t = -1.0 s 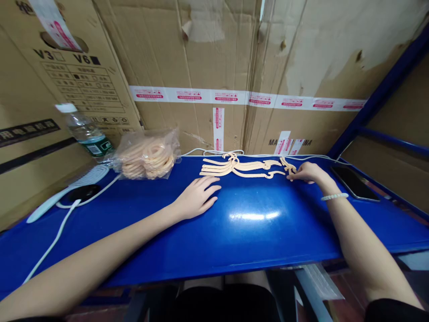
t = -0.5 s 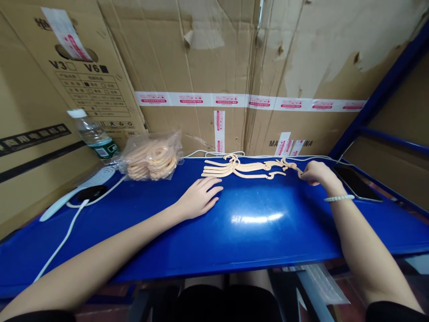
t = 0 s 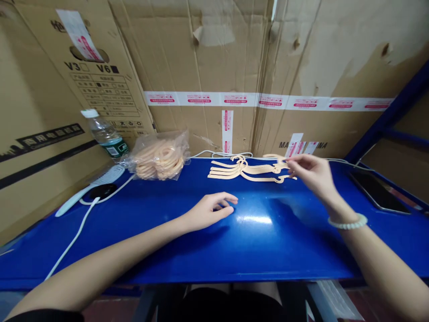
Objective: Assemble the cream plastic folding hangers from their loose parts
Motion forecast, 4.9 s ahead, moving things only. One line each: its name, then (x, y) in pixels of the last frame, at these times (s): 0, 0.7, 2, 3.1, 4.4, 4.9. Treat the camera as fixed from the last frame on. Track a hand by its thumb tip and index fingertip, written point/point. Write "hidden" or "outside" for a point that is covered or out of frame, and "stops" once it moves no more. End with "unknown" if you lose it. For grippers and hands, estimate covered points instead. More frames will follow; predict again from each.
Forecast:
cream plastic hanger body: (240, 173) (240, 171) (247, 176) (243, 183) (242, 181) (242, 180)
small cream hanger end piece: (279, 158) (199, 178) (197, 176) (197, 200) (196, 192) (195, 192)
left hand: (233, 209)/(238, 202) (217, 179)/(209, 181) (209, 179)/(202, 179) (235, 227)/(239, 210) unknown
right hand: (287, 163)/(286, 164) (263, 182)/(260, 181) (265, 178)/(262, 178) (264, 192)/(269, 194) (260, 188)/(260, 188) (262, 184)/(261, 185)

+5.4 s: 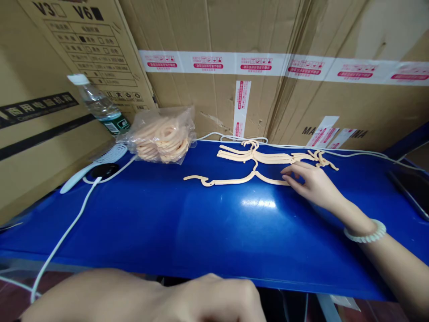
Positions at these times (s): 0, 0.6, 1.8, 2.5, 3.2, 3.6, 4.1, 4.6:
cream plastic hanger body: (253, 157) (253, 157) (253, 157) (253, 157) (253, 157) (256, 157) (257, 151) (269, 162)
small cream hanger end piece: hidden hidden (325, 166) (319, 158) (211, 173) (199, 165) (192, 159) (200, 165)
left hand: outside (231, 205)/(233, 186) (228, 210)/(239, 210) (230, 209)/(241, 207) (224, 174)/(219, 183) (218, 171)/(208, 173) (211, 163)/(205, 165) (215, 171)/(210, 173)
right hand: (284, 176)/(282, 177) (297, 185)/(299, 187) (326, 170)/(322, 164) (328, 150)/(328, 151) (281, 168)/(274, 165) (281, 166)/(281, 167) (289, 164)/(287, 162) (295, 166)/(292, 165)

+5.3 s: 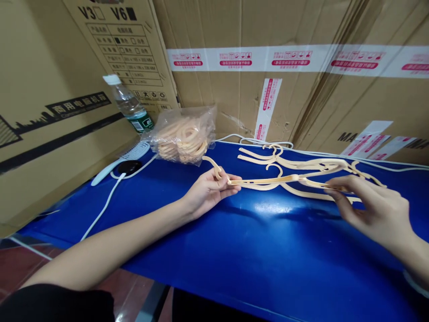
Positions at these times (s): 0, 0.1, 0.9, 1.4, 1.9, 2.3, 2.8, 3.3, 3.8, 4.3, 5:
cream plastic hanger body: (294, 178) (290, 181) (287, 186) (286, 176) (298, 163) (281, 193) (279, 190) stops
small cream hanger end piece: (218, 170) (217, 170) (214, 172) (205, 170) (221, 177) (216, 187) (217, 186) (216, 182) (215, 184) (218, 185) (220, 185)
left hand: (234, 180)/(225, 179) (233, 181)/(225, 181) (229, 185)/(223, 183) (233, 178)/(219, 178) (253, 231)/(263, 230) (253, 238)/(260, 217) (251, 238)/(259, 210) (245, 215)/(251, 192) (245, 214)/(251, 196) (246, 219)/(258, 203) (248, 231)/(263, 217)
right hand: (332, 188)/(329, 188) (332, 191)/(328, 191) (333, 192)/(330, 195) (329, 198)/(326, 195) (336, 198)/(341, 195) (323, 210)/(327, 213) (319, 203)/(315, 201) (324, 203)/(318, 198) (325, 201)/(322, 201) (327, 197)/(322, 191) (310, 219)/(307, 221)

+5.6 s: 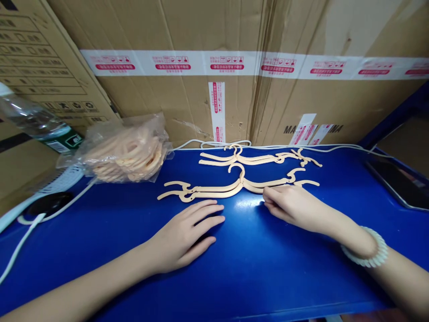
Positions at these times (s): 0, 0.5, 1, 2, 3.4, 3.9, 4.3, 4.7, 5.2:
cream plastic hanger body: (236, 160) (236, 160) (236, 160) (236, 160) (257, 167) (257, 171) (252, 177) (245, 183) (246, 159)
small cream hanger end piece: (308, 161) (308, 161) (311, 162) (206, 211) (163, 182) (167, 183) (168, 182) (162, 181) (160, 189)
left hand: (211, 236)/(225, 221) (210, 238)/(225, 223) (209, 239)/(224, 227) (218, 215)/(218, 220) (183, 183)/(180, 188) (186, 188)/(185, 193) (186, 188)/(185, 194) (186, 190)/(175, 194) (183, 186)/(173, 190)
right hand: (267, 202)/(273, 208) (286, 168)/(289, 173) (314, 166)/(319, 167) (233, 218)/(233, 223) (281, 178)/(277, 174) (280, 178)/(277, 174) (280, 178)/(275, 175) (275, 184)/(272, 183) (276, 183)/(271, 178)

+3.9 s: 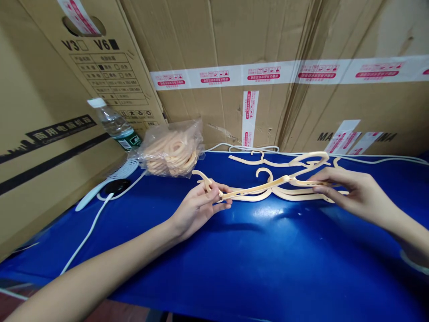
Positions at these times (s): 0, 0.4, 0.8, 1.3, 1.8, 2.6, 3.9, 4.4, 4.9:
cream plastic hanger body: (288, 179) (283, 184) (276, 190) (277, 166) (272, 187) (273, 194) stops
small cream hanger end piece: (207, 182) (208, 181) (202, 180) (198, 186) (209, 212) (210, 197) stops
left hand: (224, 187)/(221, 192) (225, 188)/(222, 193) (223, 189)/(211, 193) (221, 186)/(210, 189) (247, 258)/(259, 244) (246, 252)/(254, 226) (246, 253)/(255, 234) (245, 250)/(254, 235) (246, 249)/(254, 234)
right hand: (315, 189)/(311, 184) (315, 189)/(310, 185) (310, 194)/(306, 192) (312, 193)/(305, 188) (315, 209)/(319, 207) (312, 202)/(312, 204) (328, 207)/(341, 230) (297, 236)/(307, 243) (292, 230)/(295, 234)

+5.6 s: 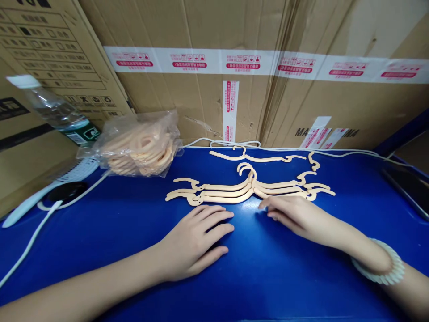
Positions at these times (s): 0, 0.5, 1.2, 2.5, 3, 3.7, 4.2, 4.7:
cream plastic hanger body: (244, 156) (244, 156) (244, 156) (245, 155) (254, 152) (271, 182) (269, 189) (268, 188)
small cream hanger end piece: (313, 161) (314, 160) (326, 152) (175, 200) (164, 197) (171, 192) (170, 199) (169, 202)
left hand: (226, 246)/(234, 230) (224, 248)/(234, 232) (225, 245)/(235, 232) (208, 198)/(205, 192) (205, 195)/(202, 192) (204, 195)/(197, 200) (203, 204)/(198, 205) (202, 203)/(196, 204)
right hand: (270, 212)/(263, 213) (325, 167)/(308, 164) (328, 151)/(325, 151) (272, 159)/(268, 157) (278, 164)/(282, 165) (290, 190)/(285, 183) (290, 193)/(283, 187) (291, 193)/(286, 190)

